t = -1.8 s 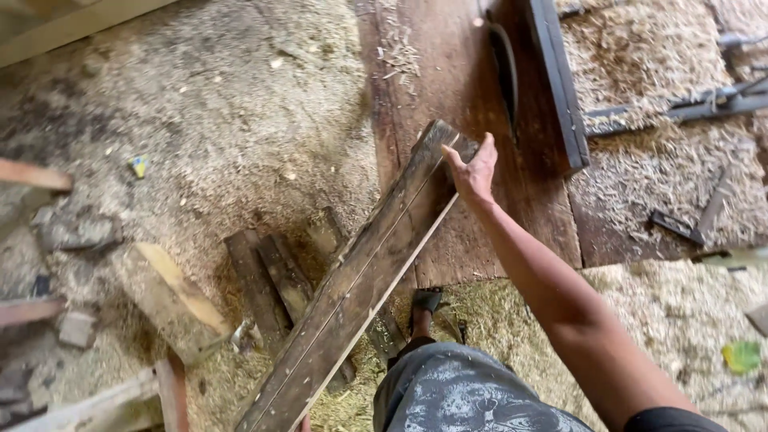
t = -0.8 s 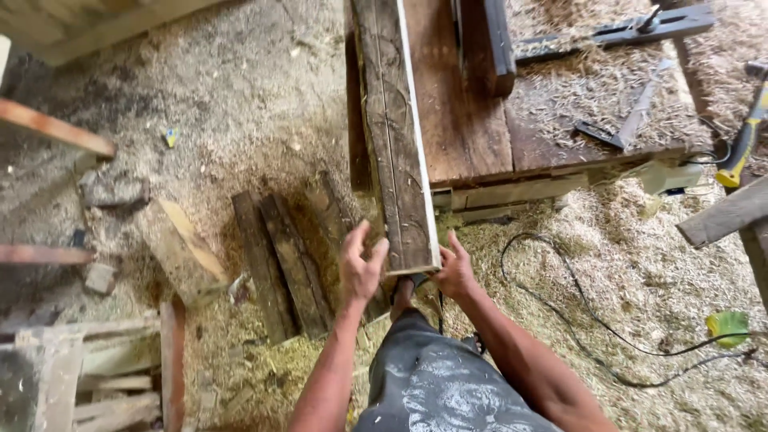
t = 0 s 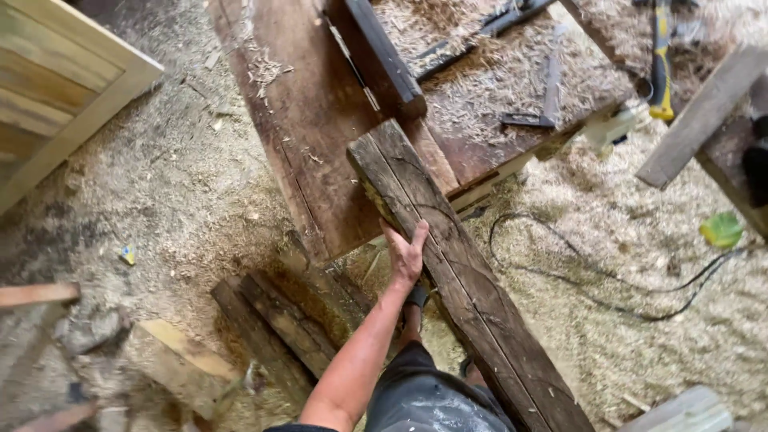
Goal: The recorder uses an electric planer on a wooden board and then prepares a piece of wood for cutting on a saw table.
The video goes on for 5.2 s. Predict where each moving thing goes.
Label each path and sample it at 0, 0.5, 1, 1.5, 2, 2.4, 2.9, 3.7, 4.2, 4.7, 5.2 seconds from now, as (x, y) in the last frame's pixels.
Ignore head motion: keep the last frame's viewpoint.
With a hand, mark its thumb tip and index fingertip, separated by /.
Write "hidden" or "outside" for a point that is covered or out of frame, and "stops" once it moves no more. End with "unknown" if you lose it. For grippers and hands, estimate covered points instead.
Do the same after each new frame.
weathered dark wooden plank: (466, 286) (460, 289) (464, 286) (466, 273) (463, 245) (446, 214) (423, 154) (408, 131) (388, 93) (391, 81) (393, 87)
left hand: (424, 222)/(379, 219) (401, 184)/(367, 184) (399, 176)/(369, 177) (403, 166)/(371, 168) (386, 148)/(363, 154) (379, 131)/(353, 138) (431, 167)/(394, 163) (403, 143)/(376, 146) (381, 96)/(356, 102) (421, 158)/(399, 108) (419, 146)/(394, 107)

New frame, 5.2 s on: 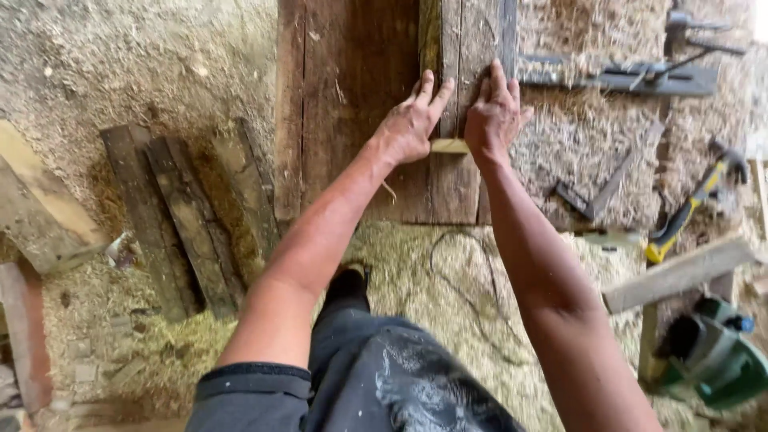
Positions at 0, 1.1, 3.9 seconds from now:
weathered dark wooden plank: (466, 54) outside (464, 297)
left hand: (441, 143)/(448, 78) (434, 80)/(450, 19) (320, 202)/(292, 182)
right hand: (487, 83)/(494, 63) (488, 17)/(495, 1) outside

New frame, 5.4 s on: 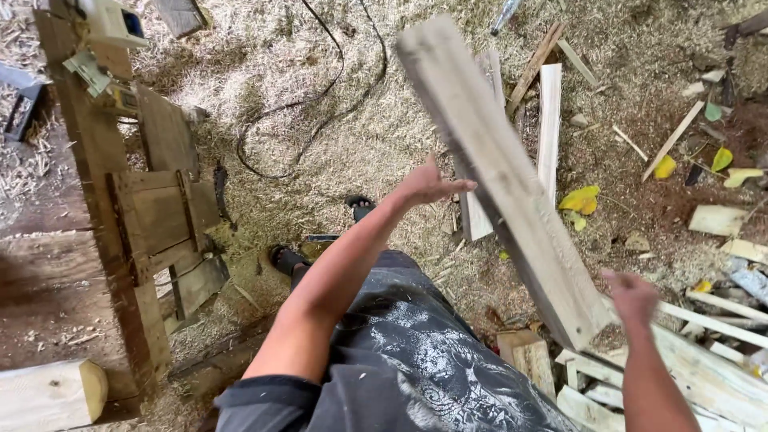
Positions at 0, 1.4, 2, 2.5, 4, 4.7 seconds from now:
half-round wood slab with bark: (48, 396) outside outside outside outside outside
left hand: (464, 188)/(429, 161) (96, 361)/(74, 390) (146, 364)/(89, 408) outside outside (237, 421)/outside
right hand: (609, 276)/(613, 284) (191, 312)/(195, 296) (151, 357)/(175, 344) (100, 358)/(107, 357) (96, 403)/(91, 360) (118, 413)/(141, 415)

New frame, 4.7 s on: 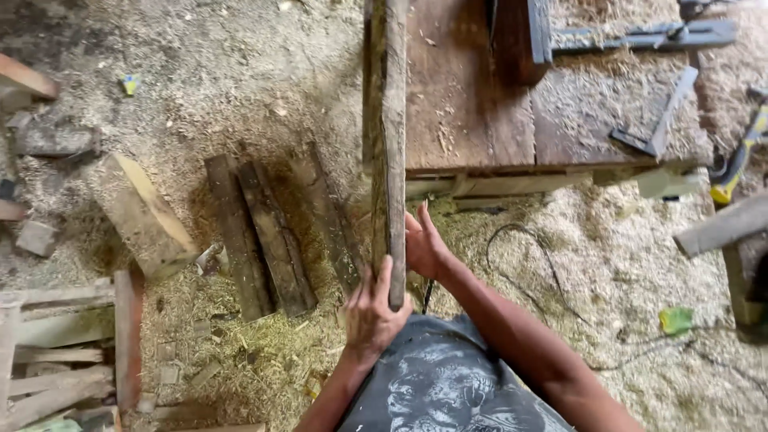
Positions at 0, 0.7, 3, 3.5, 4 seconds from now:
half-round wood slab with bark: (388, 144) (453, 168) (469, 183) (473, 168) (467, 150)
left hand: (405, 289)/(383, 255) (433, 222)/(411, 202) (470, 100)/(438, 74) (475, 91)/(442, 64) (467, 70)/(436, 48)
right hand: (425, 205)/(388, 205) (483, 242)/(447, 240) unknown

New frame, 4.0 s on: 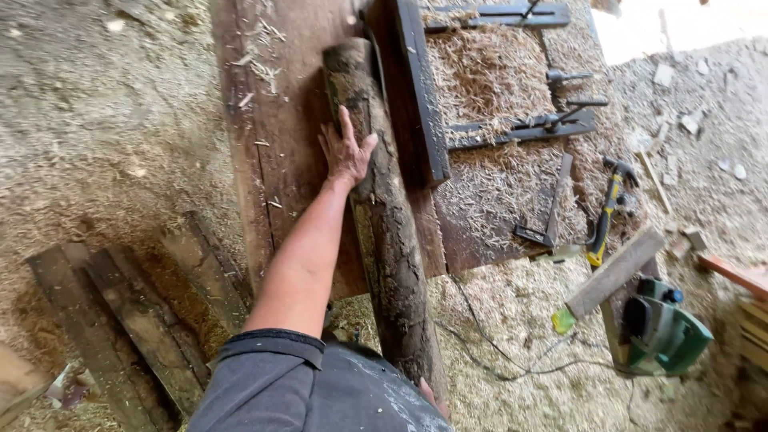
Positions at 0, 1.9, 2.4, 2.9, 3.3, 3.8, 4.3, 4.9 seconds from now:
half-round wood slab with bark: (384, 216) (379, 153) (382, 147) (383, 122) (374, 107) (366, 81) (338, 54) (337, 30)
right hand: (425, 391)/(417, 398) (389, 268)/(380, 297) (389, 253)/(383, 282) (382, 227)/(373, 252) (377, 213)/(370, 239) (373, 196)/(369, 222) (325, 166)/(333, 183) (309, 146)/(351, 163)

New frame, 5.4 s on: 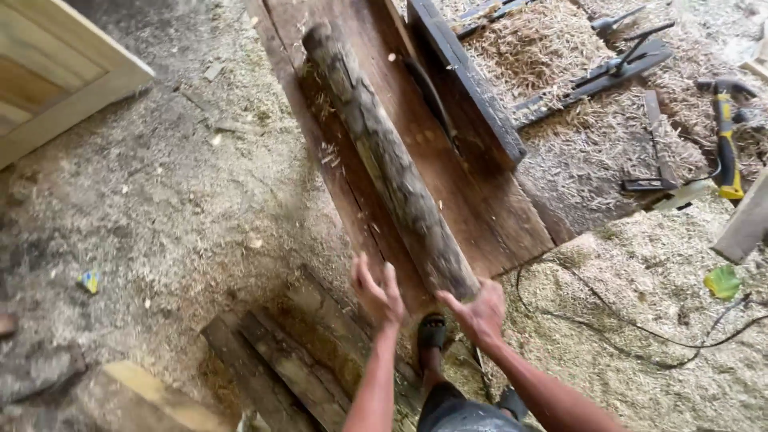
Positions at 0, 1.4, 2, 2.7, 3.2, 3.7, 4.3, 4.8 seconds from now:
half-round wood slab with bark: (388, 162) (502, 260) (510, 269) (538, 340) (543, 321) (535, 291) (526, 254) (529, 235)
left hand: (385, 262)/(358, 252) (534, 322)/(482, 297) (545, 357)/(498, 317) (505, 326)/(463, 300) (523, 269)/(487, 251) (523, 244)/(473, 228) (505, 199)/(460, 188) (518, 209)/(477, 201)
right hand: (437, 292)/(475, 278) (601, 352)/(587, 298) (642, 387)/(629, 364) outside outside outside (611, 394)/(636, 401) (613, 366)/(642, 373)

